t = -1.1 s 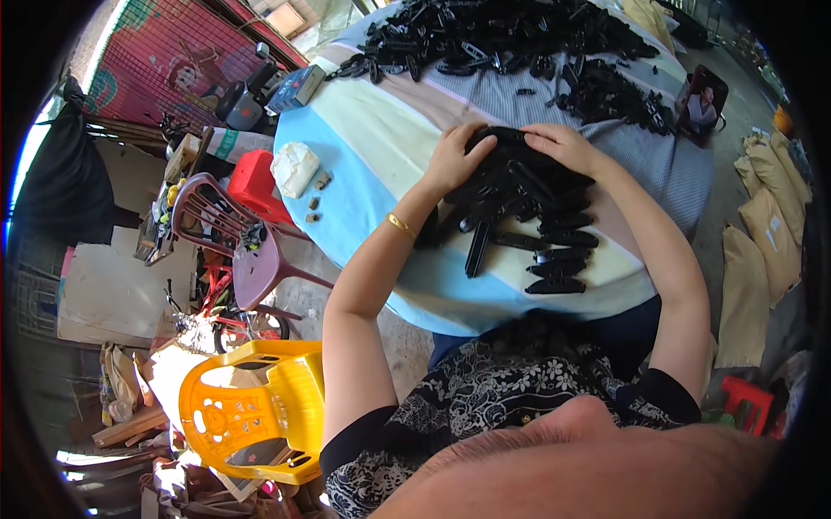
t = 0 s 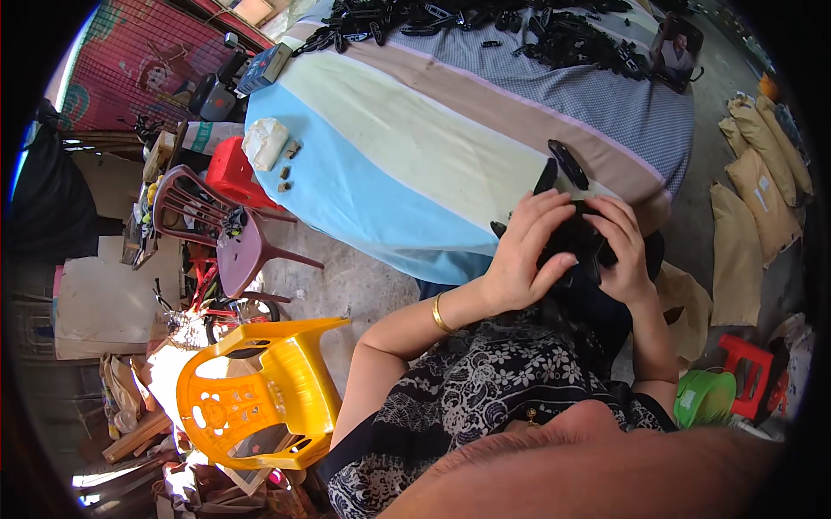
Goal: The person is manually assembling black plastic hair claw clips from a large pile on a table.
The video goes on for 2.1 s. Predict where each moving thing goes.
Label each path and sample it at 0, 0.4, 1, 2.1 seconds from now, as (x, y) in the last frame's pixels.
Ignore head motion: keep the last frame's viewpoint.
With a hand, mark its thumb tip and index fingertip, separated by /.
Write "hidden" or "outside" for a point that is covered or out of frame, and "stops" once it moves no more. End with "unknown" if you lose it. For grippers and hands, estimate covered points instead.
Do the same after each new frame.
left hand: (567, 254)/(568, 209) (577, 191)/(566, 136) (556, 296)/(572, 285) (477, 241)/(472, 198)
right hand: (588, 249)/(588, 217) (582, 261)/(581, 241) (544, 286)/(540, 271) (554, 275)/(553, 262)

